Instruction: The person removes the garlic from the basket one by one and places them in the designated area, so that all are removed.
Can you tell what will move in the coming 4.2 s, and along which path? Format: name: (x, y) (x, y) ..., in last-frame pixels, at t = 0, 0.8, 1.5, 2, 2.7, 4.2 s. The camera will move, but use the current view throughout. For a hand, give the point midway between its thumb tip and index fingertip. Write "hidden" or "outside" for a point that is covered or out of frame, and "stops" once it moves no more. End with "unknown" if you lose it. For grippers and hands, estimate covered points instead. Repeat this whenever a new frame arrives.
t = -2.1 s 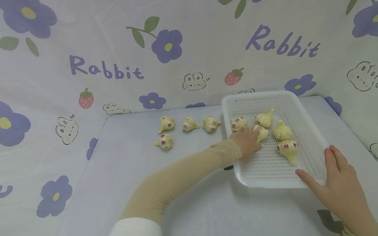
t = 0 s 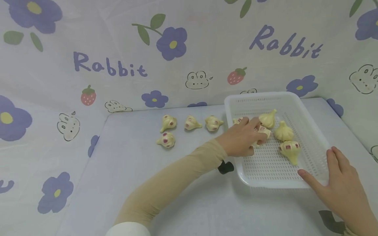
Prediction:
garlic bulb with purple marks: (257, 140) (236, 136) (216, 138) (203, 138) (196, 140) (196, 140)
left hand: (253, 144) (238, 139) (220, 141) (208, 144) (203, 141) (202, 142)

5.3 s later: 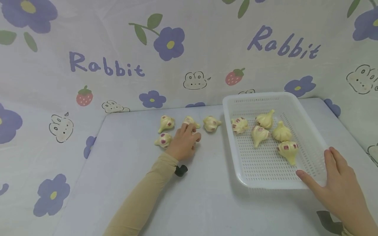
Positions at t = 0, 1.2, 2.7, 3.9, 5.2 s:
left hand: (198, 141) (205, 137) (248, 131) (272, 131) (276, 132)

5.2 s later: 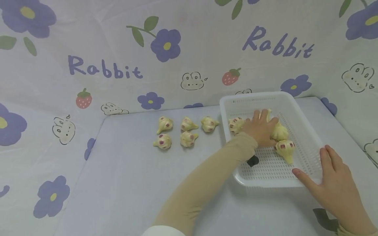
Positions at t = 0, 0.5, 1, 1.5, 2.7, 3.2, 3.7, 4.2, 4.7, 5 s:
left hand: (272, 131) (273, 133) (268, 137) (267, 136) (267, 135) (275, 131) (276, 130) (276, 130) (270, 133) (266, 134)

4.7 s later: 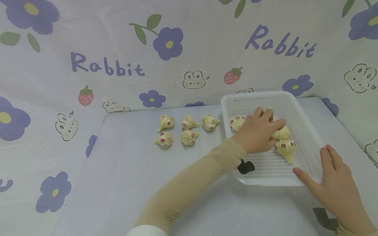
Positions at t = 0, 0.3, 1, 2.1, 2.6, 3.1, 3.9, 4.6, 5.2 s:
left hand: (271, 132) (267, 133) (246, 133) (220, 133) (220, 134) (220, 138) (220, 138) (220, 136) (220, 131)

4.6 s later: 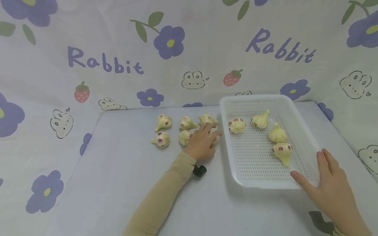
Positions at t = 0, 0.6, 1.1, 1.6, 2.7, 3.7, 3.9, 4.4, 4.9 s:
left hand: (218, 138) (219, 132) (218, 132) (219, 133) (241, 128) (261, 122) (259, 120) (256, 121) (251, 120)

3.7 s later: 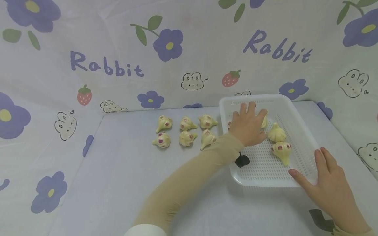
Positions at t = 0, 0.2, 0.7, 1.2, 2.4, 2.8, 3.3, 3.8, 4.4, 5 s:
left hand: (260, 121) (258, 120) (256, 120) (251, 120) (247, 127) (247, 131) (248, 130) (251, 128) (259, 122) (262, 120)

